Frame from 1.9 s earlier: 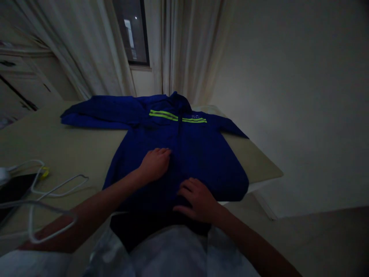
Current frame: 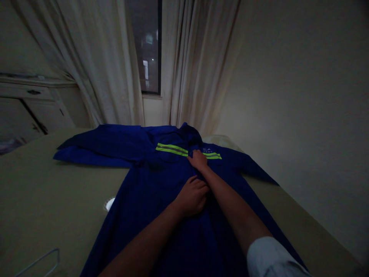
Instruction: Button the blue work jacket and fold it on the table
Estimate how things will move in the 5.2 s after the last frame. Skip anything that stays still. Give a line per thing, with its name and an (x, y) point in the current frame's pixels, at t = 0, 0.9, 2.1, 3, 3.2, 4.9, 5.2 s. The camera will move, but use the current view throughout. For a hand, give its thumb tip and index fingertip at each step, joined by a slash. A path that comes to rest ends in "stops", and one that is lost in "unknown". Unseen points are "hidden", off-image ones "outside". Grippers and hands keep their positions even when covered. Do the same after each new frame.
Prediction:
left hand: (204, 198)/(211, 194) (199, 187)/(201, 177) (186, 153)/(187, 145) (186, 154)/(188, 149) (186, 154)/(188, 149) (194, 151)/(200, 151) (185, 156)/(185, 155)
right hand: (188, 157)/(192, 154) (192, 150)/(190, 150) (188, 151)/(188, 151) stops

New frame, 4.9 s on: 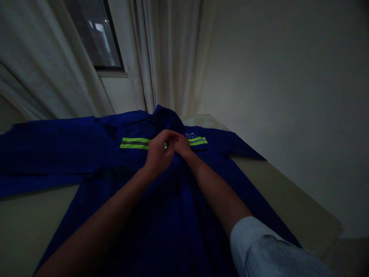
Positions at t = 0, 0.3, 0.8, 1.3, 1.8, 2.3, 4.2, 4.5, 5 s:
blue work jacket with reflective stripes: (163, 181) (163, 180) (164, 178) (163, 179) (163, 179) (163, 179) (175, 217) (183, 268) (175, 272)
left hand: (170, 143)/(178, 142) (163, 149)/(165, 146) (165, 144)/(167, 139) (165, 144)/(167, 140) (165, 144)/(167, 140) (165, 144)/(167, 140) (188, 165)/(194, 156) outside outside

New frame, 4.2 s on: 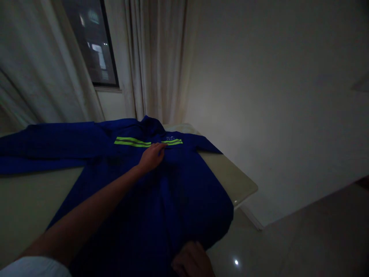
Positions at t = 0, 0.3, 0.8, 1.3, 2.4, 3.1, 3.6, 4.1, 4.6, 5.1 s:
blue work jacket with reflective stripes: (151, 175) (151, 186) (147, 187) (148, 187) (148, 189) (147, 189) (148, 189) (147, 189) (147, 190) (147, 192)
left hand: (162, 149)/(168, 145) (166, 270)/(175, 232) (141, 259)/(167, 228) (145, 272)/(162, 255) outside outside outside outside outside outside
right hand: (174, 268)/(166, 270) (180, 262)/(175, 268) (179, 271)/outside (184, 276)/outside outside outside outside outside outside outside

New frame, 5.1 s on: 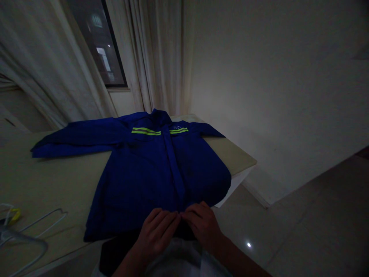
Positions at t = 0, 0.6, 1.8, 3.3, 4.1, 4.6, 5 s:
left hand: (171, 226)/(181, 218) (174, 221)/(180, 215) (174, 224)/(181, 218) (176, 224)/(182, 217) (175, 219)/(180, 216) stops

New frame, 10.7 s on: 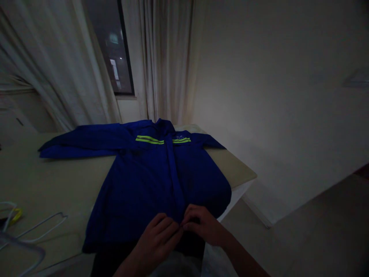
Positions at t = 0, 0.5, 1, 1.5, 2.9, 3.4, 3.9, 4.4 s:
blue work jacket with reflective stripes: (163, 167) (157, 168) (155, 169) (154, 169) (159, 166) (163, 168) stops
left hand: (178, 236)/(184, 234) (176, 236)/(183, 231) (176, 236)/(183, 229) (176, 238)/(183, 230) (173, 217)/(179, 212) unknown
right hand: (182, 227)/(182, 228) (181, 214)/(180, 216) (180, 220)/(181, 220) (178, 210)/(179, 206) (175, 165)/(175, 165) (172, 152)/(173, 154) (168, 134)/(168, 135) (169, 134)/(172, 135)

